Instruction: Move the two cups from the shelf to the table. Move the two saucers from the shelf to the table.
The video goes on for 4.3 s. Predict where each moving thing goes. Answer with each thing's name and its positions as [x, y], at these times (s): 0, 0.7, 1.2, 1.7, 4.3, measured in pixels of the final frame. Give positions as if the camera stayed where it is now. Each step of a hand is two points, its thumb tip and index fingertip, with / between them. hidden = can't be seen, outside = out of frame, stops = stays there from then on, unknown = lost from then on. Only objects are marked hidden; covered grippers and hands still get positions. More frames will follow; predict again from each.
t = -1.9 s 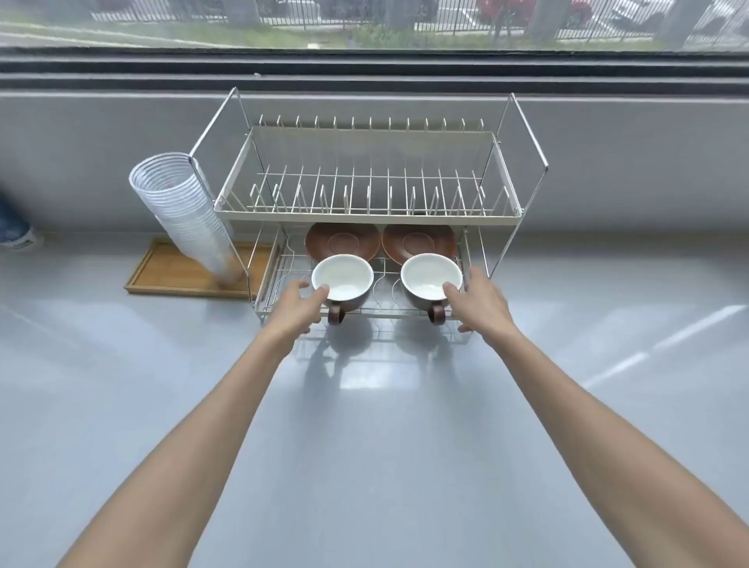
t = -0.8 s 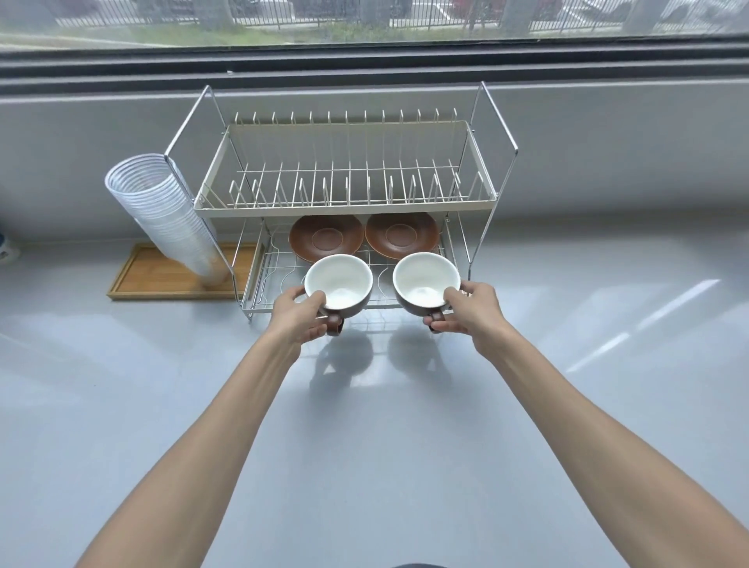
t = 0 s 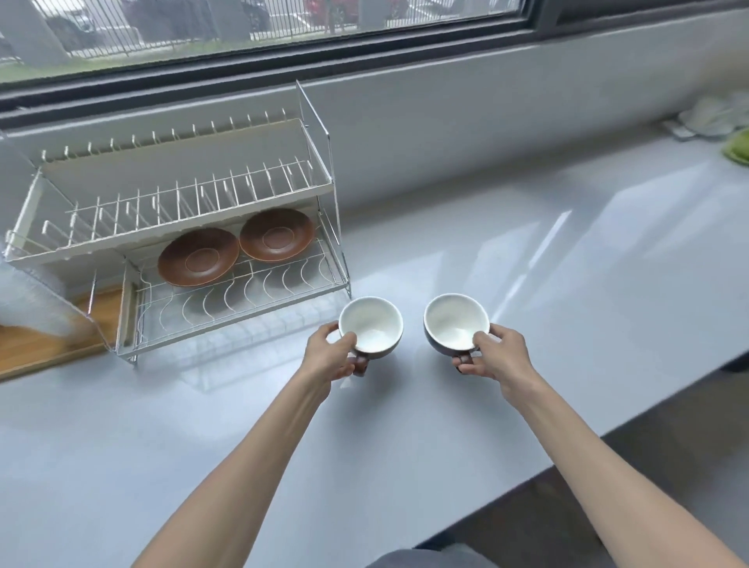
brown cup with white inside: [371, 327] [416, 318] stops
brown cup with white inside: [455, 324] [497, 328] stops
brown saucer: [277, 234] [277, 234] [277, 234] [277, 234] [285, 251]
left hand: [349, 344]/[344, 325] [398, 335]/[391, 319] [398, 332]/[393, 316] [356, 331]/[355, 322] [260, 267]/[255, 263]
right hand: [481, 346]/[470, 334] [517, 352]/[515, 335] [516, 349]/[507, 341] [455, 323]/[456, 304] [286, 237]/[309, 235]

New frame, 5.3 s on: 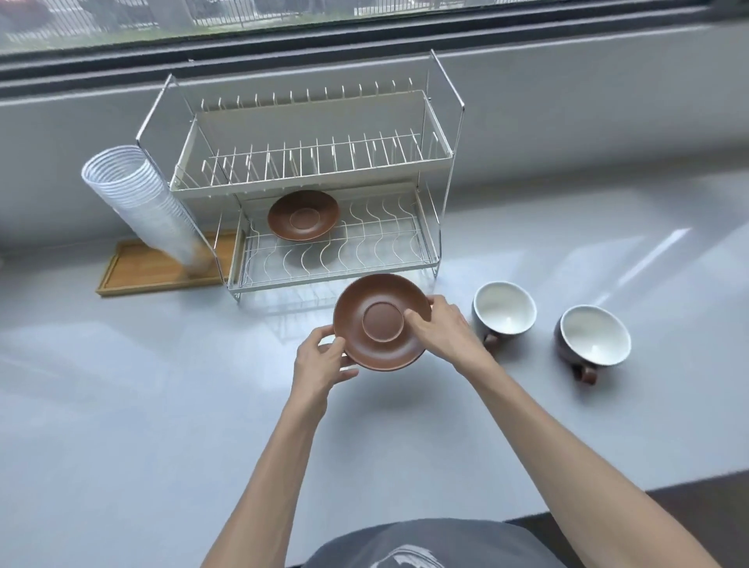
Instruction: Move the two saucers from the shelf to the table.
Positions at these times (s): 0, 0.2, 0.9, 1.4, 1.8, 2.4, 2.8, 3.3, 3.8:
brown saucer: [383, 322] [405, 354] [527, 425] [535, 429] stops
left hand: [347, 332]/[345, 330] [368, 360]/[368, 356] [485, 419]/[489, 410] [494, 418]/[497, 409] [490, 418]/[495, 407] [404, 357]/[400, 340] [326, 294]/[317, 272] [289, 249]/[275, 227] [282, 209]/[268, 210]
right hand: [408, 310]/[425, 303] [433, 347]/[451, 340] [565, 427]/[582, 429] [575, 432]/[592, 435] [572, 432]/[593, 432] [469, 347]/[477, 327] [377, 279]/[384, 253] [334, 240]/[342, 220] [323, 218]/[334, 214]

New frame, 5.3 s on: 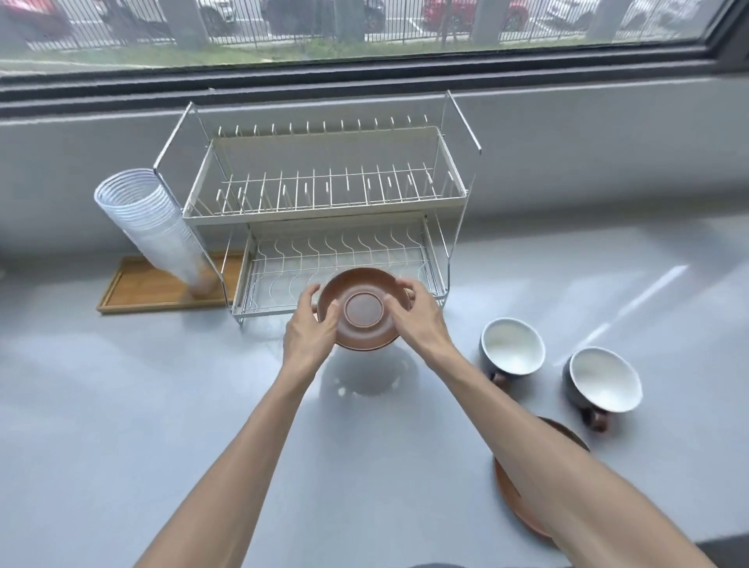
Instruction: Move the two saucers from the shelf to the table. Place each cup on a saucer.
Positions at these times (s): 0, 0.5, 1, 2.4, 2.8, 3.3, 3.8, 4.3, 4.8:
brown cup with white inside: [603, 383] [603, 383] [603, 383] [603, 383] [603, 383] [597, 379] [608, 378] [582, 433] [566, 471]
brown saucer: [364, 309] [411, 382] [430, 432] stops
left hand: [341, 299]/[324, 283] [385, 372]/[363, 348] [410, 418]/[386, 394] [531, 399]/[509, 374] [629, 373]/[592, 355] [589, 374]/[572, 357] [598, 371]/[587, 354] [564, 421]/[576, 410] [545, 449]/[540, 436]
right hand: [383, 297]/[393, 283] [436, 376]/[446, 357] [457, 428]/[467, 405] [582, 403]/[582, 387] [657, 385]/[667, 377] [642, 372]/[623, 377] [657, 378]/[636, 379] [624, 434]/[610, 429] [602, 473]/[590, 465]

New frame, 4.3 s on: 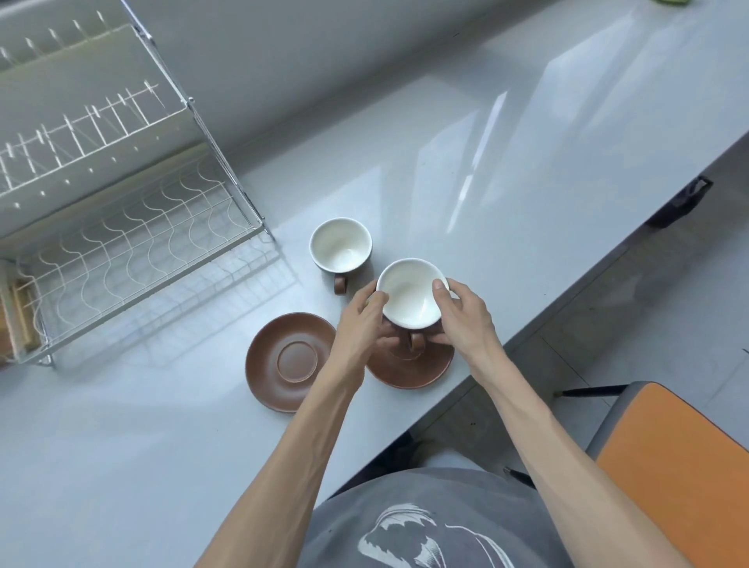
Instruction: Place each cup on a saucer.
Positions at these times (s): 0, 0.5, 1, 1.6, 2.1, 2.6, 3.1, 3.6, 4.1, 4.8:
brown cup with white inside: [341, 247] [341, 247] [341, 247] [341, 247] [340, 245] [340, 248] [310, 270] [287, 342] [278, 357] [286, 358]
brown cup with white inside: [412, 295] [410, 331] stops
left hand: [386, 295]/[394, 279] [380, 327]/[381, 315] [378, 323]/[378, 316] [322, 288]/[309, 251] [324, 247]/[303, 223] [328, 251]/[317, 242] [298, 280]/[280, 260] [268, 364]/[258, 335] [258, 383]/[251, 351] [267, 372]/[258, 347]
right hand: [437, 280]/[435, 279] [427, 321]/[429, 316] [431, 317]/[435, 314] [379, 258]/[393, 233] [347, 240]/[364, 213] [343, 240]/[365, 226] [314, 263]/[336, 241] [288, 338]/[312, 307] [279, 346]/[296, 320] [294, 345]/[309, 322]

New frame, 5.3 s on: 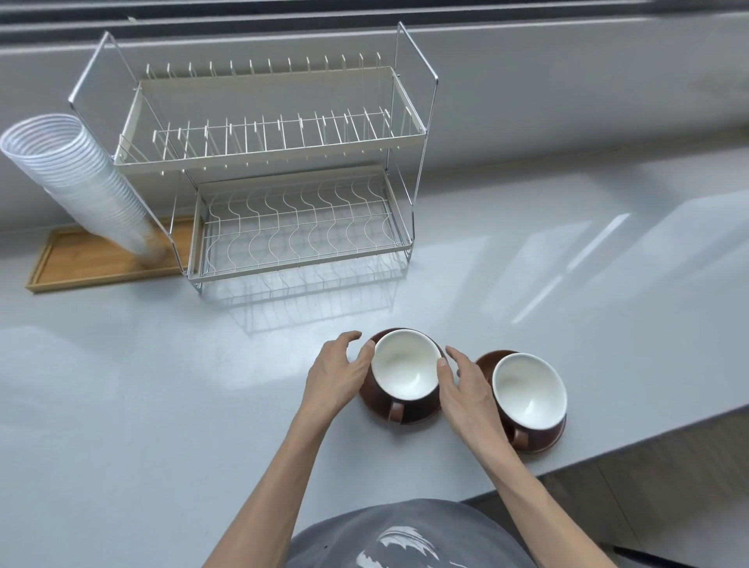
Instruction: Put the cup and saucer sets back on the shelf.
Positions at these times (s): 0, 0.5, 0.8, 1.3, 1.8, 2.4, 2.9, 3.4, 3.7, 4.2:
brown cup with white inside: [406, 367] [404, 362] [386, 335] [361, 253] [347, 203] [347, 196] stops
brown saucer: [403, 382] [401, 378] [386, 354] [361, 276] [349, 225] [349, 215] stops
left hand: [372, 340]/[361, 333] [378, 340]/[381, 339] [356, 320]/[359, 319] [327, 241]/[324, 251] [319, 191]/[313, 202] [321, 188]/[316, 196] [332, 199]/[331, 203] [360, 258]/[356, 244] [413, 283]/[413, 253] [507, 351]/[494, 317]
right hand: [442, 359]/[446, 345] [439, 353]/[424, 357] [421, 321]/[411, 335] [391, 234]/[388, 256] [380, 185]/[369, 199] [380, 184]/[372, 197] [366, 186]/[367, 200] [395, 246]/[400, 237] [445, 272]/[453, 245] [564, 350]/[578, 333]

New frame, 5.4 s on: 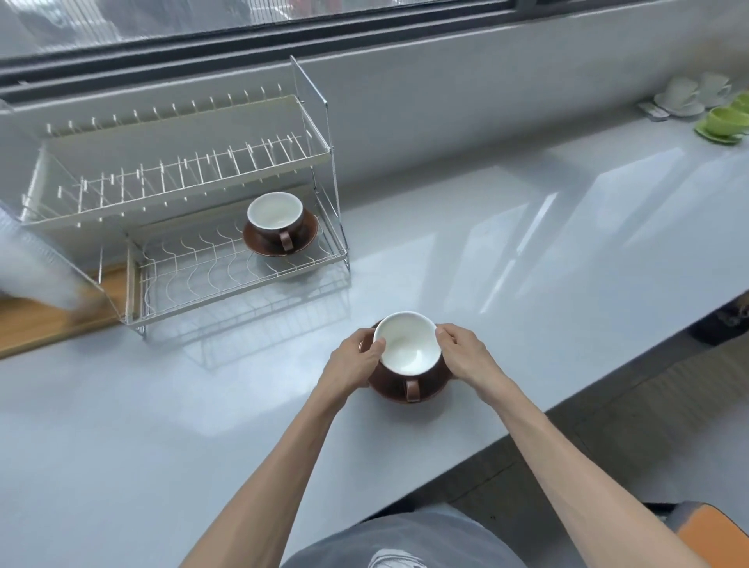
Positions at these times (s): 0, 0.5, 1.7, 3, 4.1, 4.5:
brown cup with white inside: [408, 347] [323, 332] [191, 249] [182, 244] stops
brown saucer: [410, 367] [333, 352] [205, 270] [190, 259] stops
left hand: [383, 336]/[383, 332] [284, 334]/[291, 324] [144, 231]/[162, 243] [190, 271]/[187, 289] [254, 210]/[248, 221] [256, 221]/[247, 220]
right hand: [442, 328]/[427, 337] [345, 306]/[336, 316] [215, 226]/[205, 241] [239, 255]/[250, 261] [295, 207]/[302, 207] [302, 212]/[305, 205]

